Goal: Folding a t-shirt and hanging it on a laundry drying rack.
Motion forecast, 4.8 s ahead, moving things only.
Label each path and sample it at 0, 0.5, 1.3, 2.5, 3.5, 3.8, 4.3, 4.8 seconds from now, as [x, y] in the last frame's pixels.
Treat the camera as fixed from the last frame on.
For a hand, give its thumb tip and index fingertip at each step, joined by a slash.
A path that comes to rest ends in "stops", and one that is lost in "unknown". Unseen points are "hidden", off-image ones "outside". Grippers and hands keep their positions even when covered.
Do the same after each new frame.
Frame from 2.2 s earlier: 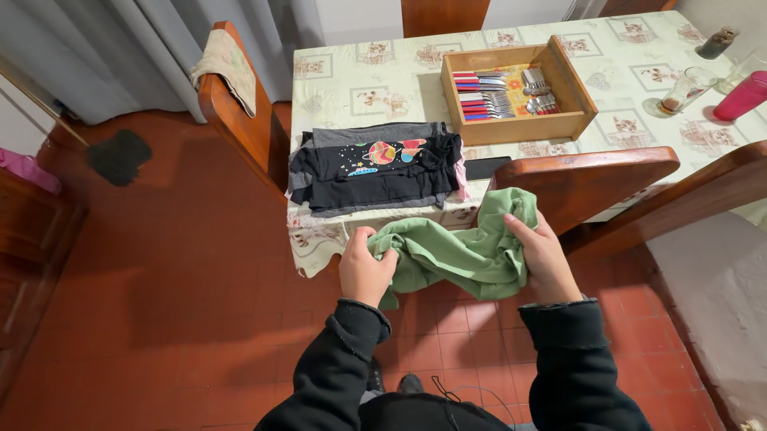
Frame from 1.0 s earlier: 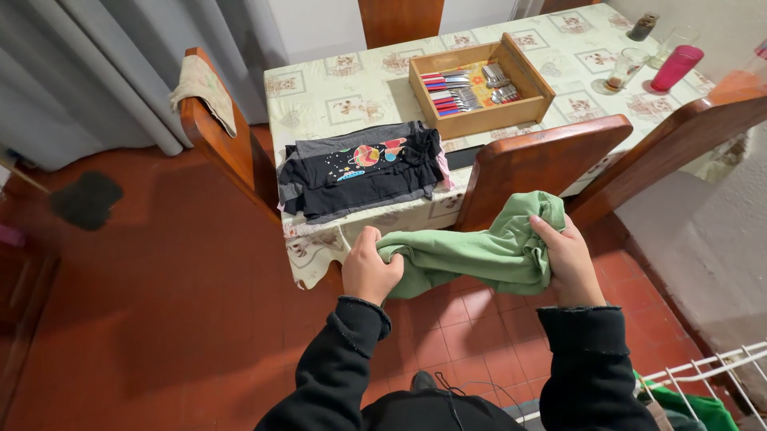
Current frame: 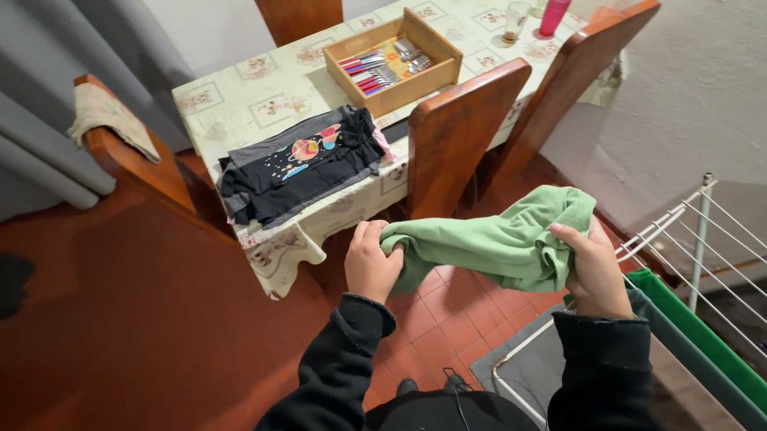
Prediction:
light green t-shirt: [489, 244] [528, 250] [622, 287] [759, 363] [732, 374] [749, 386] [750, 392] [738, 397]
left hand: [400, 243]/[388, 228] [444, 233]/[428, 227] [534, 254]/[523, 245] [687, 314]/[660, 310] [760, 334]/[749, 333] [765, 364]/[737, 352] [706, 354]/[697, 338] [743, 366]/[741, 357]
right hand: [557, 224]/[552, 200] [590, 260]/[606, 214] [697, 300]/[714, 274] outside [758, 420]/[763, 386] outside outside [755, 416]/[759, 411]

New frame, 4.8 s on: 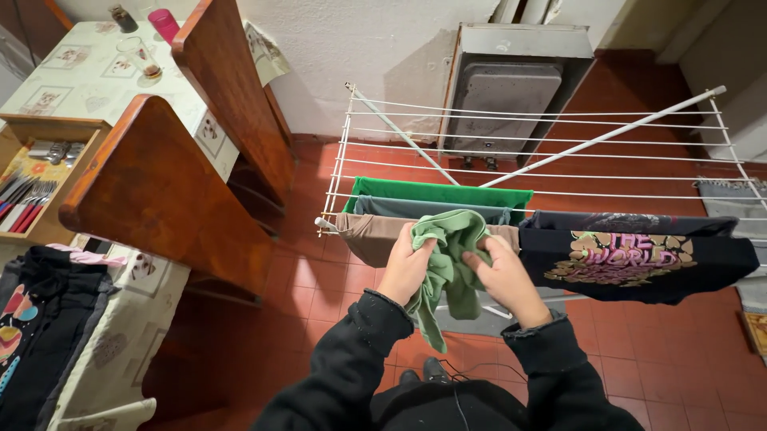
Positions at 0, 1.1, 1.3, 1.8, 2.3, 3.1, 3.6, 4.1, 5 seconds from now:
light green t-shirt: [451, 254] [505, 227] [529, 215] [573, 200] [577, 199] [566, 194] [577, 196] [650, 186] [732, 184]
bright green garment: [441, 194] [441, 194] [441, 194] [435, 192] [428, 196] [413, 200] stops
left hand: [432, 237]/[431, 229] [454, 213]/[457, 206] [438, 202]/[434, 183] [401, 196]/[398, 192] [390, 193]/[388, 193] [527, 216]/[514, 178] [567, 224]/[555, 188] [571, 196]/[562, 174] [607, 192]/[609, 160]
right hand: [466, 256]/[471, 246] [520, 238]/[533, 214] [555, 224]/[566, 198] [594, 206]/[604, 184] [597, 205]/[607, 182] [570, 205]/[594, 186] [584, 225]/[598, 191] [740, 191]/[759, 175] outside

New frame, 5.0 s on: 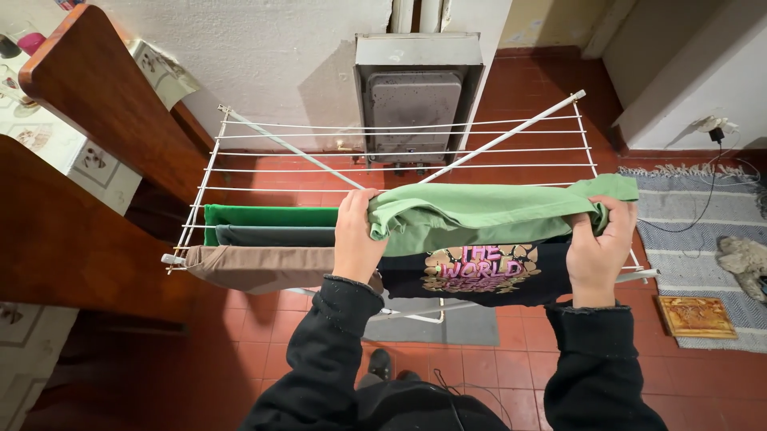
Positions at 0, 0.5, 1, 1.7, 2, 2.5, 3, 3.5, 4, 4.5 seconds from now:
light green t-shirt: [491, 211] [475, 191] [453, 174] [487, 170] [507, 169] [498, 192] [490, 207] [497, 208] [486, 209] [458, 203]
left hand: [388, 221]/[377, 193] [364, 203]/[351, 175] [350, 190]/[341, 169] [393, 185]/[384, 160] [417, 182]/[409, 162] [415, 205]/[412, 187] [429, 204]/[415, 189] [420, 202]/[412, 188] [431, 192]/[431, 181] [451, 188]/[455, 178]
right hand: [574, 207]/[588, 201] [564, 192]/[571, 189] [543, 170]/[548, 162] [574, 160]/[579, 154] [598, 158]/[602, 151] [571, 179]/[573, 177] [566, 187]/[566, 187] [577, 196]/[592, 184] [550, 214]/[552, 204] [470, 217]/[471, 191]

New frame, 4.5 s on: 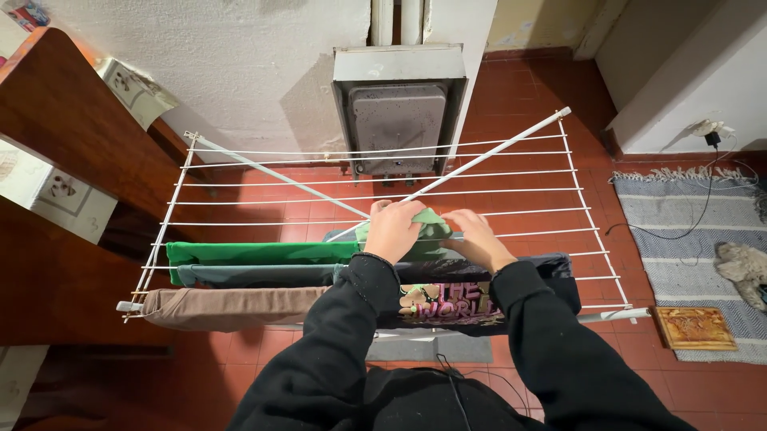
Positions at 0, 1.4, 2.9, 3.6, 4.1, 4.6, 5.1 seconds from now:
light green t-shirt: [429, 233] [439, 232] [428, 234] [432, 234] [432, 231] [435, 231] [472, 235]
left hand: [419, 221]/[423, 210] [402, 235]/[407, 227] [391, 230]/[392, 226] [414, 242]/[402, 243] [406, 228]/[401, 227] [410, 241]/[413, 233] [447, 244]/[452, 234]
right hand: [443, 246]/[445, 217] [495, 227]/[483, 221] [466, 233]/[463, 225] [467, 230]/[465, 226] [470, 223]/[465, 218] [484, 230]/[477, 226] [527, 224]/[521, 222]

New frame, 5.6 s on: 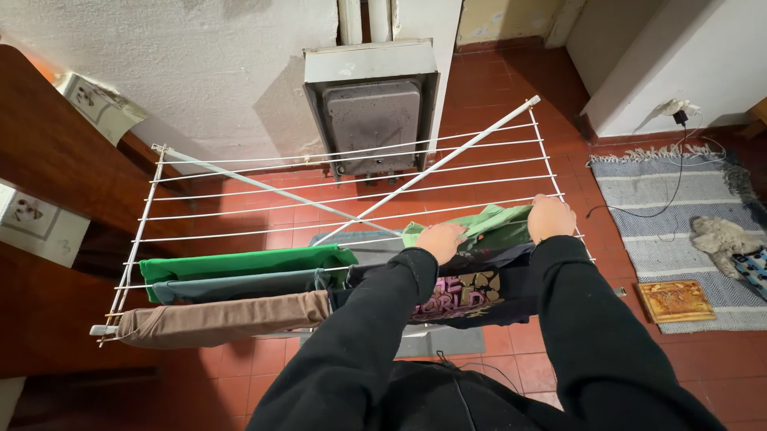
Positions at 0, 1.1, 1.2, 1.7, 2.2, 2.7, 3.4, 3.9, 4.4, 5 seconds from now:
light green t-shirt: [485, 230] [460, 222] [455, 222] [454, 220] [453, 220] [464, 212] [469, 204] [477, 229] [453, 240] [451, 245]
left hand: [462, 239]/[466, 228] [445, 205]/[444, 193] [443, 199]/[446, 188] [410, 199]/[424, 179] [377, 205]/[382, 192] [362, 195]/[366, 186] [364, 189]/[362, 181] [391, 246]/[392, 232] [391, 255]/[387, 249] [389, 249]/[381, 253]
right hand: [538, 204]/[537, 205] [469, 202]/[462, 184] [471, 209]/[467, 186] [509, 198]/[506, 192] [535, 201]/[535, 181] [573, 172]/[575, 165] [585, 157]/[580, 156] [546, 189]/[556, 190] [521, 237]/[525, 233] [524, 239]/[533, 235]

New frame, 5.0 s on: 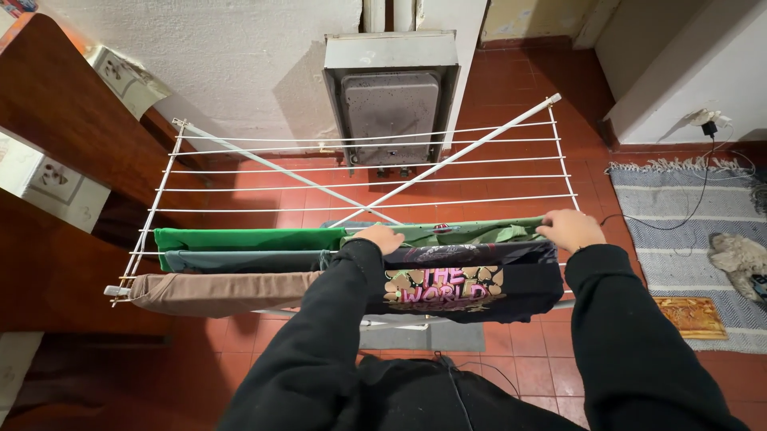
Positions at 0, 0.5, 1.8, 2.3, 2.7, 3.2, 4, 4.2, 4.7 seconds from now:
left hand: [399, 235]/[391, 239] [395, 240]/[380, 245] [388, 222]/[380, 225] [368, 216]/[363, 217] [368, 242]/[361, 242] [379, 233]/[368, 229] [373, 235]/[371, 230] stops
right hand: [536, 231]/[545, 227] [543, 228]/[555, 237] [551, 219]/[563, 215] [571, 216]/[575, 209] [568, 232]/[571, 231] [556, 226]/[562, 229] [561, 212]/[561, 218] [563, 213]/[563, 217] [566, 228]/[577, 235]

